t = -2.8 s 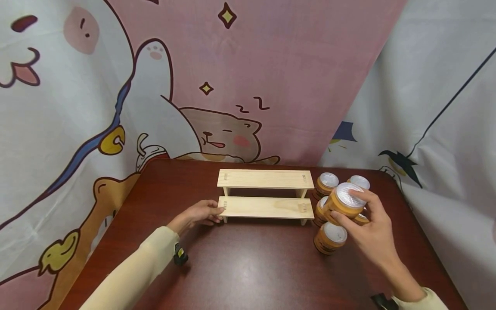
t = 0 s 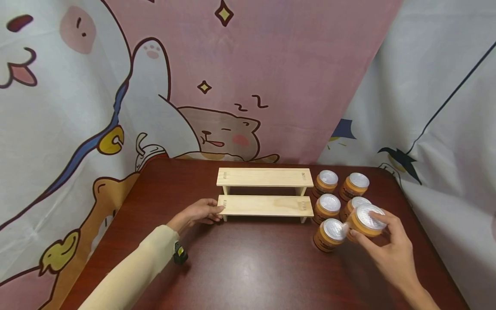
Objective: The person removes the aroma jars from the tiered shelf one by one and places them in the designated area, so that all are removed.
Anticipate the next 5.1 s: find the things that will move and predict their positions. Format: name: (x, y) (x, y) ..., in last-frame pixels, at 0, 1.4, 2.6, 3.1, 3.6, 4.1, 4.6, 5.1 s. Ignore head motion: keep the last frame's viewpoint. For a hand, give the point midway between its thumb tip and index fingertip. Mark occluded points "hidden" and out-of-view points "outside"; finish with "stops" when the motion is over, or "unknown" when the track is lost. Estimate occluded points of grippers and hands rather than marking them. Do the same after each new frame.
orange aroma jar with silver lid: (367, 223) (375, 231) (368, 240) stops
right hand: (369, 224) (379, 232) (373, 240) stops

